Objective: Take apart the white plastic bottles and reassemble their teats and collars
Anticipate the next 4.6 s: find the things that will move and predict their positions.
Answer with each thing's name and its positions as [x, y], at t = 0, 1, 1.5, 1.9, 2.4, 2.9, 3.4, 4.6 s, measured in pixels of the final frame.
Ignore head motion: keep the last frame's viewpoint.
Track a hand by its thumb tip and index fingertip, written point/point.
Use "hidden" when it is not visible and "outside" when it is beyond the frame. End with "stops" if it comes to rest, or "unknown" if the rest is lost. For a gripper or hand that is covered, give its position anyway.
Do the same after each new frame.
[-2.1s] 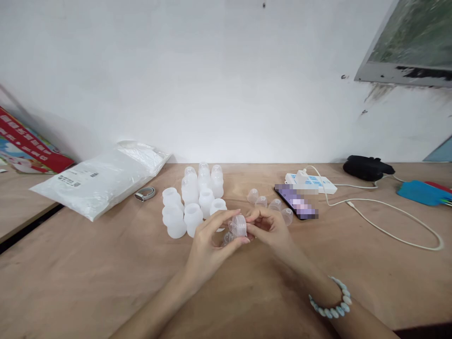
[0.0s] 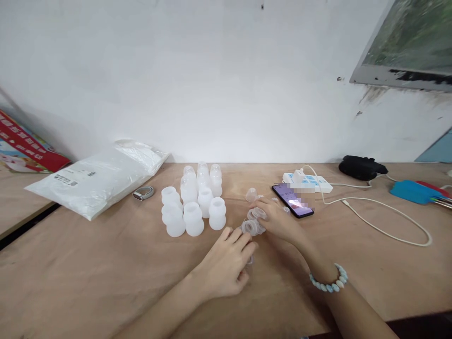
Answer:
white plastic bottle: [189, 175] [192, 168] [242, 245] [241, 270] [230, 261] [230, 237] [228, 239] [227, 253]
clear dome bottle cap: [189, 170] [211, 147] [262, 234] [265, 248] [248, 197] [248, 198] stops
translucent screw collar: hidden [205, 155] [253, 237] [252, 257] [240, 234] [236, 225] [240, 231] [241, 237]
clear silicone teat: hidden hidden hidden [260, 250] [246, 222] [241, 217] [245, 226] [247, 230]
left hand: [247, 268]/[252, 256] [238, 242]/[249, 232] [237, 252]/[238, 246] [237, 310]/[245, 291] [256, 276]/[246, 248] [248, 250]/[242, 229] [229, 243]/[230, 232] [246, 266]/[248, 243]
right hand: [262, 216]/[249, 211] [203, 148]/[211, 144] [244, 231]/[255, 232] [265, 211]/[275, 223] [248, 201]/[246, 195] [242, 201]/[237, 207] [230, 227]/[236, 228] [239, 251]/[230, 227]

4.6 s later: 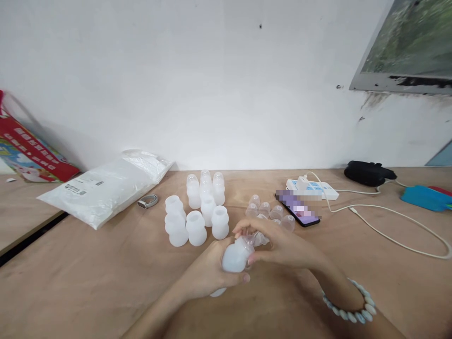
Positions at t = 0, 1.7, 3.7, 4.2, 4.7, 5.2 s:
white plastic bottle: [230, 265] [176, 177] [191, 200] stops
white plastic bottle: [177, 230] [177, 230] hidden [170, 217] stops
white plastic bottle: [196, 229] [196, 229] hidden [184, 221] stops
white plastic bottle: [220, 222] [220, 222] [207, 224] [201, 224] stops
translucent screw collar: [244, 248] [260, 219] [224, 235] [218, 234] [229, 224] [235, 233]
clear silicone teat: [250, 240] [267, 217] hidden hidden [234, 220] [242, 231]
left hand: [250, 279]/[252, 253] [186, 173]/[177, 167] unknown
right hand: [242, 263]/[232, 236] [263, 225]/[256, 208] [220, 248]/[218, 239] [214, 248]/[213, 240] [226, 231]/[222, 226] [234, 239]/[228, 229]

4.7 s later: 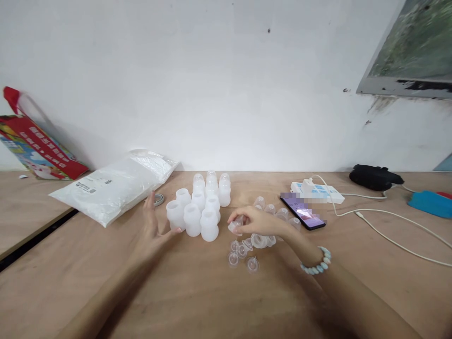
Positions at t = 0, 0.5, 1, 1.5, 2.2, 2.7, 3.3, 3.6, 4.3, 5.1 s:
translucent screw collar: [235, 225] [243, 234] [237, 239] [237, 243] stops
clear silicone teat: [241, 221] [249, 232] [245, 240] stops
right hand: [233, 232]/[228, 227] [242, 240]/[236, 230] [243, 238]/[243, 237] [242, 241]/[249, 246] stops

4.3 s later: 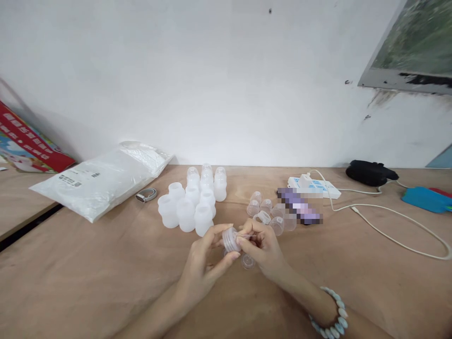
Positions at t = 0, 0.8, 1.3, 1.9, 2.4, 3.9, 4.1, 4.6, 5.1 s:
white plastic bottle: [194, 181] [194, 181] [194, 181] [194, 181] [194, 181] [191, 180] [190, 176] [240, 255] [246, 318]
translucent screw collar: [230, 240] [231, 240] [233, 240] [231, 234] [239, 236] [270, 251] stops
clear silicone teat: [238, 239] [239, 238] [240, 239] [238, 237] [229, 236] [245, 259] [243, 260] [243, 263] [242, 265]
clear dome bottle cap: [193, 173] [193, 173] [193, 173] [193, 173] [193, 173] [192, 171] [191, 168] [271, 242] [340, 203]
translucent screw collar: hidden hidden hidden hidden hidden hidden hidden [256, 245] [254, 295]
clear silicone teat: hidden hidden hidden hidden hidden hidden hidden [267, 242] [264, 286]
left hand: [236, 250]/[235, 229] [236, 253]/[236, 231] [238, 253]/[237, 226] [234, 243]/[234, 224] [240, 243]/[242, 238] [244, 274]/[252, 262] [244, 274]/[252, 266] [233, 256]/[233, 229] [251, 331]/[256, 309]
right hand: [235, 238]/[247, 246] [234, 239]/[246, 245] [235, 239]/[242, 243] [241, 235]/[246, 242] [234, 253]/[229, 230] [194, 178]/[194, 168] [187, 173]/[191, 166] [257, 239]/[262, 239] [327, 187]/[327, 203]

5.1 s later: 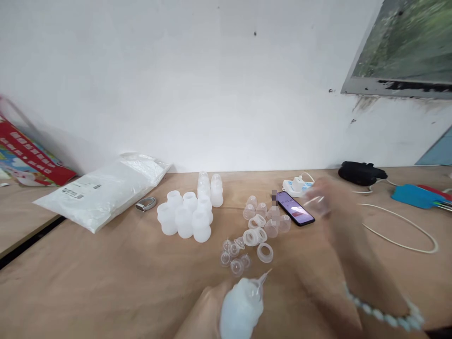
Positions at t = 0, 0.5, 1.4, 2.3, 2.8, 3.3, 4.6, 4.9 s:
white plastic bottle: [239, 314] [218, 269] [223, 259] [216, 274] [167, 170] [182, 192] [188, 193] [188, 193]
clear dome bottle cap: [317, 203] [281, 237] hidden [280, 237] stops
translucent screw collar: [248, 294] [224, 242] [236, 234] [257, 227] [258, 215] [255, 218] [232, 231] [230, 234]
clear silicone teat: [257, 284] [227, 231] [242, 225] [265, 223] [266, 213] [263, 216] [240, 229] [239, 233]
left hand: [245, 327]/[250, 306] [235, 267]/[230, 251] [244, 260]/[241, 251] [228, 256]/[238, 265] [175, 166]/[174, 162] [177, 179]/[181, 192] [233, 228]/[239, 236] [238, 236]/[244, 236]
right hand: [307, 190]/[309, 204] [282, 241]/[285, 230] [247, 243]/[240, 199] [259, 236]/[255, 221] [259, 224]/[257, 208] [257, 226]/[254, 211] [236, 236]/[239, 229] [234, 238]/[236, 236]

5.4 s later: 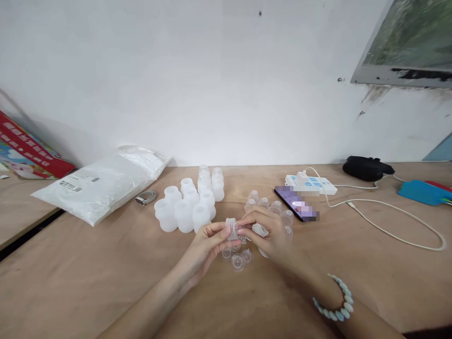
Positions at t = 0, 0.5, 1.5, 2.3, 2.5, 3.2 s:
translucent screw collar: [231, 229] [232, 235] [235, 236] [266, 202] [265, 231] [269, 243]
clear silicone teat: [239, 228] [238, 235] [230, 239] [240, 241] stops
left hand: [234, 226]/[242, 229] [237, 232]/[238, 236] [235, 231]/[236, 233] [236, 236]/[240, 249] [233, 239]/[239, 246] [229, 236]/[234, 240]
right hand: [239, 228]/[238, 230] [241, 229]/[241, 243] [234, 246]/[229, 231] [268, 208]/[263, 199] [268, 239]/[259, 226] [256, 234]/[257, 224]

